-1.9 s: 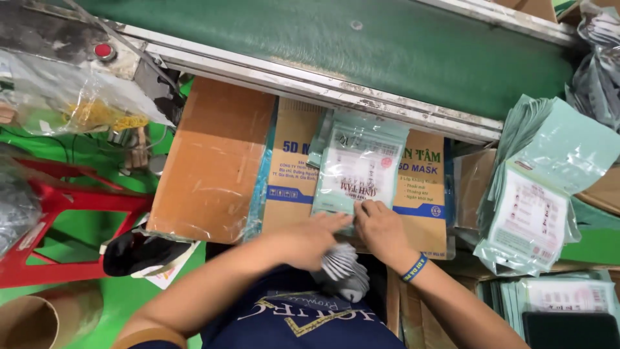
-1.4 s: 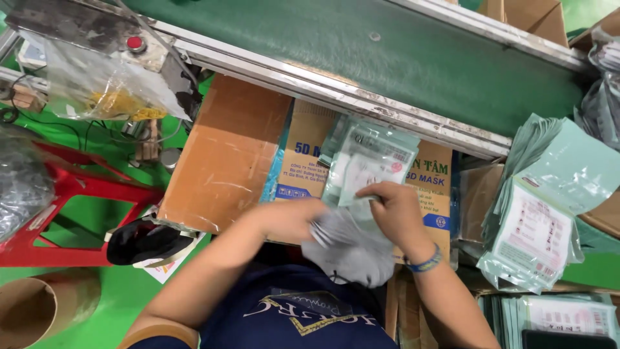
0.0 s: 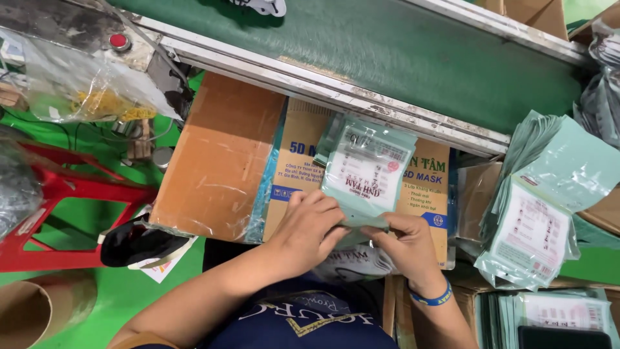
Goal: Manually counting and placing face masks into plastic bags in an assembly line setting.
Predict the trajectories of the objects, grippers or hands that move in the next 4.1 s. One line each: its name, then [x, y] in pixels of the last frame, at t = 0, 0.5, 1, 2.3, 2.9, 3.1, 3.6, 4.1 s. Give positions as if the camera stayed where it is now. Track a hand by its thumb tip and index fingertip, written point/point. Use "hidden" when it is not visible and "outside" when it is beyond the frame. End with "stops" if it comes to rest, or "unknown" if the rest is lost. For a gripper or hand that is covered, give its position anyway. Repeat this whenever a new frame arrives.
stack of grey face masks: [354, 262] [562, 148] hidden hidden hidden hidden hidden hidden
green printed plastic mask bag: [355, 254] [576, 127] hidden hidden hidden hidden hidden hidden
stack of grey face masks: [260, 6] [260, 6] outside [237, 199] [262, 195] [256, 206] [327, 258] [340, 273]
left hand: [342, 233]/[342, 224] [319, 176]/[324, 162] [252, 26]/outside [261, 211]/[263, 162] [272, 226]/[267, 178] [264, 253]/[270, 181] [299, 256]/[311, 236] [325, 265]/[333, 255]
right hand: [370, 234]/[367, 228] [607, 144]/[594, 163] unknown

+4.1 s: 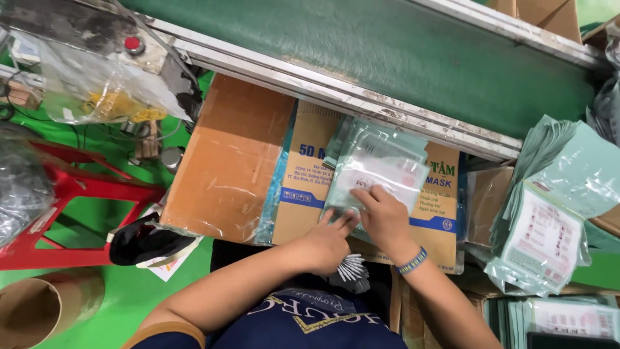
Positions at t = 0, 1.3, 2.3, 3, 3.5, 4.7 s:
stack of grey face masks: [349, 270] [352, 268] [361, 267] hidden hidden hidden
green printed plastic mask bag: [378, 179] [344, 259] [354, 258] hidden hidden hidden
stack of grey face masks: hidden hidden outside outside outside [264, 233]
left hand: [332, 263]/[339, 253] [353, 264]/[357, 249] [329, 244]/[329, 239] [326, 137]/[325, 110] [273, 11]/outside [279, 233]/[276, 182]
right hand: [367, 209]/[359, 192] [345, 256]/[355, 213] [377, 247]/[368, 238] unknown

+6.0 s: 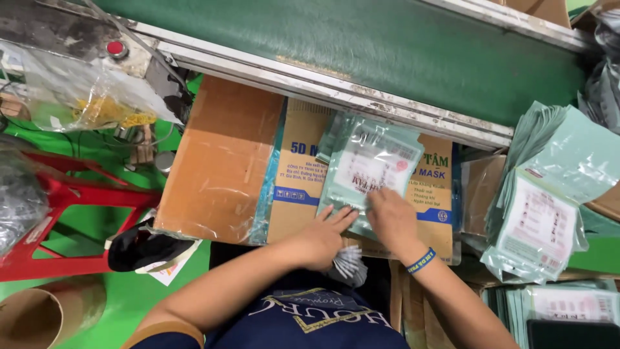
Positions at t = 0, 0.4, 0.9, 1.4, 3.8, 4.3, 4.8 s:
stack of grey face masks: [347, 265] [328, 262] [321, 208] [339, 278] hidden hidden hidden
green printed plastic mask bag: [372, 176] [373, 176] [375, 196] [342, 263] hidden hidden hidden
left hand: [328, 263]/[347, 246] [322, 246]/[332, 233] [328, 194]/[328, 186] [342, 266]/[348, 257] [330, 229]/[329, 225] [245, 37]/outside [249, 1]/outside
right hand: [370, 213]/[368, 199] [373, 200]/[359, 190] [327, 212]/[334, 177] [340, 255]/[338, 216] unknown

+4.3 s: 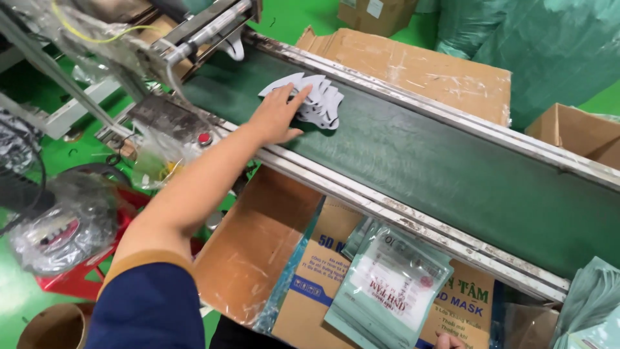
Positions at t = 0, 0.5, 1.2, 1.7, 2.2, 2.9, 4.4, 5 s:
stack of grey face masks: [308, 99] [317, 95] [327, 274] [284, 291] [311, 276] outside outside outside
green printed plastic mask bag: [389, 289] [389, 289] [389, 289] [389, 289] [389, 289] [393, 270] outside [349, 348]
left hand: [303, 129]/[308, 80] [317, 101]/[326, 92] [302, 297]/[312, 214] [287, 302]/[292, 258] [280, 322]/[296, 256] outside/[366, 345] [338, 338]/[343, 319] [343, 336]/[344, 328]

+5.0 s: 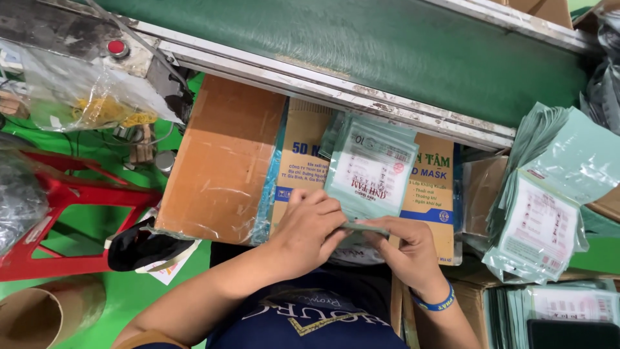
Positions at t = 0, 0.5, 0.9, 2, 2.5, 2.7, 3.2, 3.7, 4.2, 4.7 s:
stack of grey face masks: [356, 252] [344, 257] [429, 195] hidden hidden hidden hidden hidden hidden hidden
green printed plastic mask bag: [358, 242] [346, 250] [432, 175] hidden hidden hidden hidden hidden hidden hidden
stack of grey face masks: hidden hidden outside outside outside outside [342, 109] [300, 197] [274, 201] [314, 185]
left hand: [346, 235]/[346, 228] [329, 239]/[326, 229] [304, 205]/[304, 203] [315, 194]/[311, 190] [259, 29]/outside [246, 14]/outside [329, 119]/[323, 104] [292, 223]/[299, 166] [273, 220]/[268, 175] [279, 241]/[276, 168]
right hand: [372, 236]/[363, 225] [391, 242]/[381, 234] [518, 175]/[503, 175] unknown

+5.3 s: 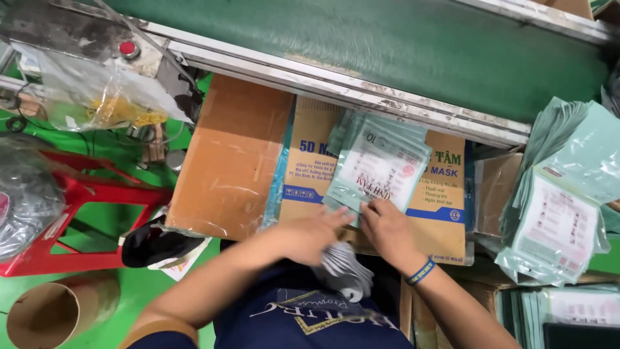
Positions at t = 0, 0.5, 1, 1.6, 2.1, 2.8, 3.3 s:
stack of grey face masks: [343, 269] [350, 270] [334, 212] [366, 215] [358, 264] [365, 261] [375, 282]
green printed plastic mask bag: [378, 173] [383, 168] [380, 181] [359, 219] [361, 253] [368, 252] [378, 272]
left hand: [312, 255]/[337, 239] [340, 252]/[339, 243] [326, 210]/[336, 197] [345, 232]/[360, 221] [348, 236]/[347, 211] [353, 246]/[357, 235] [337, 262]/[320, 255]
right hand: [362, 219]/[361, 207] [369, 209]/[369, 194] [371, 205]/[365, 190] [331, 261]/[332, 240] [369, 234]/[366, 226] [382, 244]/[378, 235] [424, 251]/[417, 244]

